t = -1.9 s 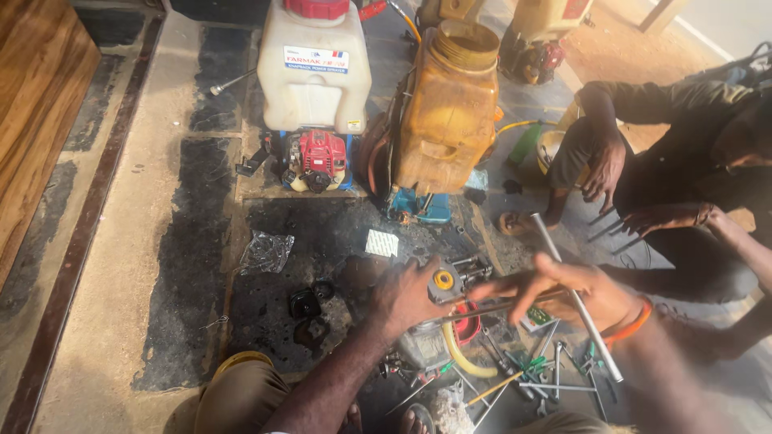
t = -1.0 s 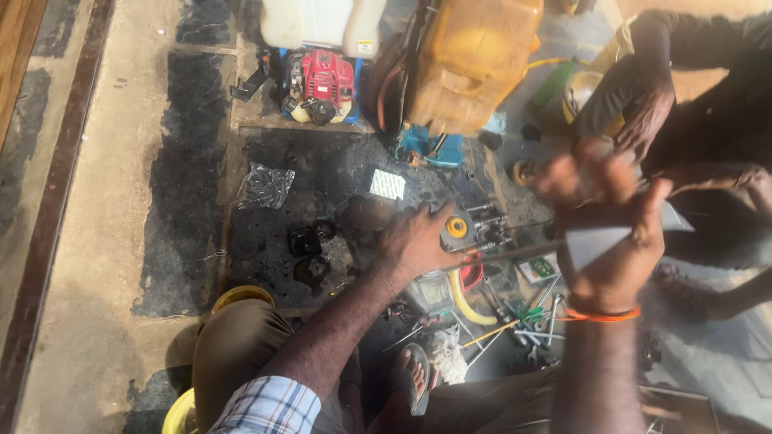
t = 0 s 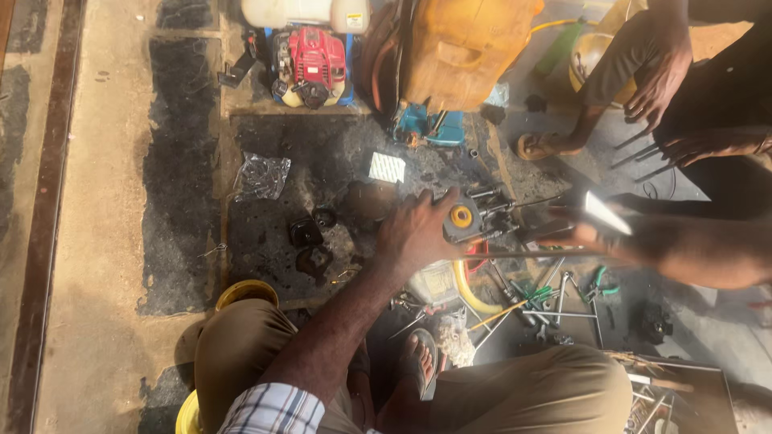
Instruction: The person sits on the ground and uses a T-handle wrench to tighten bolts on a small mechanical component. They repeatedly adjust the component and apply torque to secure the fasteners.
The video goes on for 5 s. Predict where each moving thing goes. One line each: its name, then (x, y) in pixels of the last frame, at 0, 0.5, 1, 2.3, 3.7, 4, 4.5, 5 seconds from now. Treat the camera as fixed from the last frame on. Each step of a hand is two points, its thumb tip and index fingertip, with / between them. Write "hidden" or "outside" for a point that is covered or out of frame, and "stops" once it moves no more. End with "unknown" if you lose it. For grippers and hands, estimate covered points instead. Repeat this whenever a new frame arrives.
steel T-handle wrench: (567, 252) (595, 254) (584, 248) (582, 236) (585, 233) (607, 236) (546, 262) (516, 266)
small engine and pump assembly with yellow cap: (461, 230) (460, 246) (461, 242) (463, 237) (459, 235) (461, 243) (463, 234) (466, 238)
left hand: (475, 257)/(455, 185) (471, 271)/(461, 204) (475, 265)/(454, 199) (473, 261)/(459, 197) (474, 255)/(448, 191) stops
right hand: (596, 217)/(575, 239) (702, 201)/(628, 156) (614, 199)/(620, 220) (690, 202)/(613, 231) (709, 226)/(606, 242) (727, 211)/(641, 222) (664, 237)/(576, 268) (548, 237)/(554, 211)

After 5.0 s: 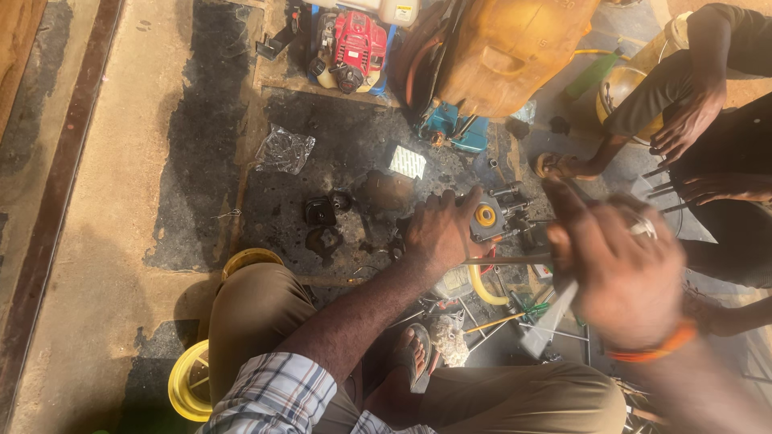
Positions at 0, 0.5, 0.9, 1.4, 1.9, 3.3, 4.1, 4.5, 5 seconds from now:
steel T-handle wrench: (549, 260) (513, 253) (562, 298) (555, 284) (584, 266) (609, 294) (690, 314) (613, 260) (655, 310)
small engine and pump assembly with yellow cap: (484, 229) (482, 230) (483, 238) (484, 240) (463, 226) (452, 246) (452, 247) (457, 247) (456, 252)
left hand: (491, 250)/(474, 183) (488, 255)/(479, 186) (483, 253)/(485, 190) (487, 267)/(486, 198) (481, 247)/(455, 185) (480, 277)/(452, 209) (453, 280)/(444, 213) (457, 282)/(451, 220) (456, 283)/(452, 218)
right hand: (590, 234)/(595, 208) (513, 271)/(520, 228) (617, 309)/(532, 271) (528, 269)/(550, 264) (691, 263)/(562, 215) (684, 269)/(622, 253) outside/(763, 349) (652, 229)/(611, 247) (650, 256)/(640, 220)

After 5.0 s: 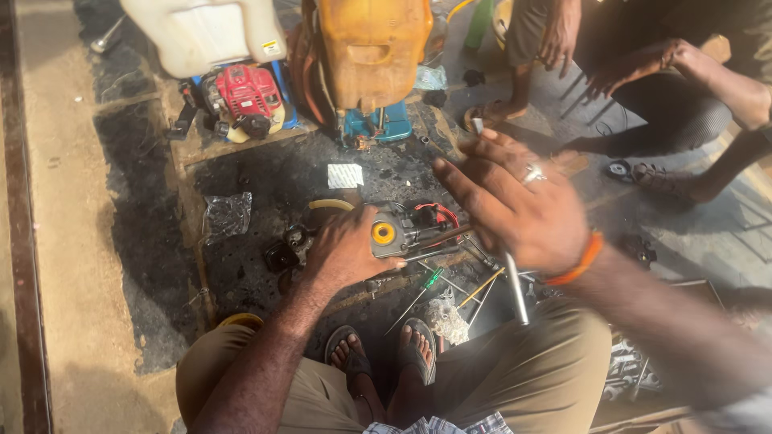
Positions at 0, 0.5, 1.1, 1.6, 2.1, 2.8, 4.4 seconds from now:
steel T-handle wrench: (489, 235) (455, 268) (471, 231) (467, 239) (480, 222) (490, 194) hidden
small engine and pump assembly with yellow cap: (388, 237) (396, 245) (393, 236) (389, 240) (375, 235) (379, 231) (362, 224)
left hand: (399, 266)/(373, 209) (408, 276)/(379, 219) (405, 267)/(376, 212) (407, 270)/(380, 211) (401, 258)/(369, 205) (396, 254)/(362, 207) (381, 235)/(338, 202)
right hand: (466, 188)/(443, 161) (476, 305)/(437, 282) (510, 244)/(495, 217) (475, 257)/(491, 221) (482, 177)/(500, 174) (491, 89)/(493, 86) (505, 196)/(499, 211)

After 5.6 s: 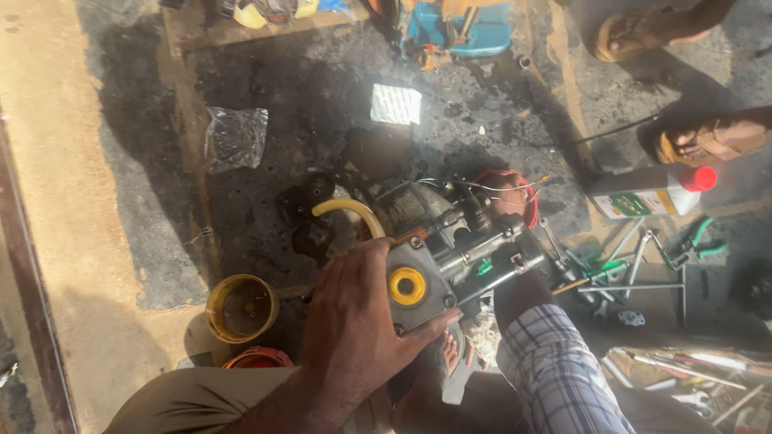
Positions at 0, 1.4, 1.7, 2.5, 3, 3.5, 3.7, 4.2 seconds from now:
small engine and pump assembly with yellow cap: (416, 271) (418, 256) (417, 248) (439, 252) (442, 255) (426, 258) (426, 259) (420, 251)
left hand: (451, 320)/(386, 241) (465, 265)/(368, 199) (463, 263)/(378, 207) (468, 297)/(400, 211) (484, 307)/(424, 248) (465, 320)/(399, 238) (467, 320)/(401, 246) (459, 311)/(406, 244)
right hand: (478, 194)/(486, 189) outside/(532, 408) outside/(520, 417) (424, 299)/(423, 292) (293, 332)/(272, 304) (304, 318)/(298, 310) (302, 305)/(306, 302) (287, 312)/(285, 306)

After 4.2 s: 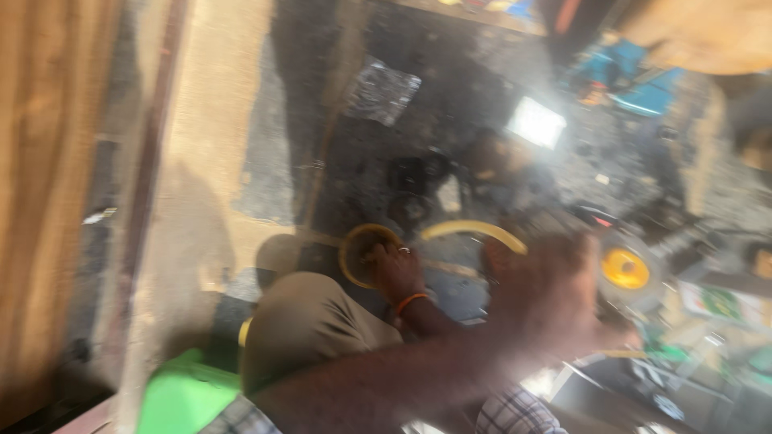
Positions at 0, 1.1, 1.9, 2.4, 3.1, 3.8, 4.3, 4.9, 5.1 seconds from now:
small engine and pump assembly with yellow cap: (609, 268) (643, 241) (654, 245) (658, 241) (654, 239) (654, 242) (645, 240) (651, 239) (647, 232)
small steel spanner: hidden hidden hidden hidden hidden hidden hidden (636, 318) (634, 297)
left hand: (637, 337)/(590, 255) (676, 272)/(608, 201) (686, 274)/(618, 209) (693, 267)/(622, 209) (686, 270)/(617, 207) (691, 274)/(622, 206) (674, 276)/(611, 205) (668, 265)/(618, 191) (665, 262)/(617, 187)
right hand: (375, 268)/(375, 261) (615, 278)/(617, 268) (618, 280)/(637, 276) (619, 274)/(639, 273) (615, 277)/(643, 270) (616, 277)/(643, 268) (558, 322)/(561, 310) (658, 335)/(645, 329) (666, 327)/(650, 324)

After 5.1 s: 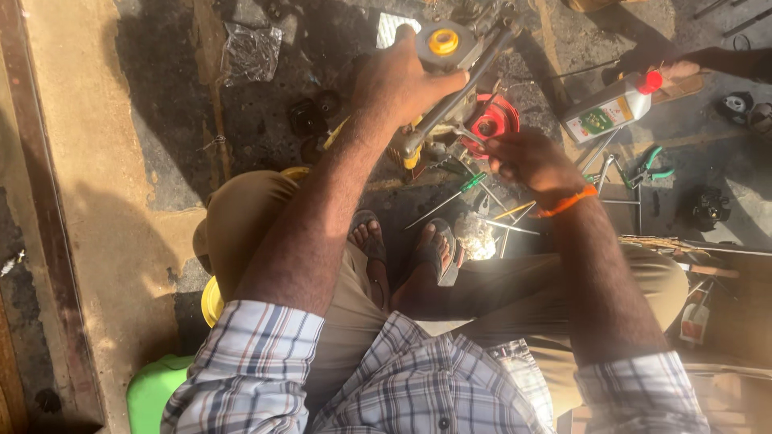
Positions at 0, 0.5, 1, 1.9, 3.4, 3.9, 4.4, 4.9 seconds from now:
small steel spanner: (472, 137) (444, 158) (451, 164) hidden hidden (472, 141) (476, 136) (445, 162)
right hand: (498, 147)/(491, 153) (446, 154)/(448, 157) (454, 169)/(444, 161) (388, 167)/(394, 152) (413, 205)/(395, 197) (482, 137)/(461, 158) (495, 140)/(476, 161) (452, 176)/(439, 173)

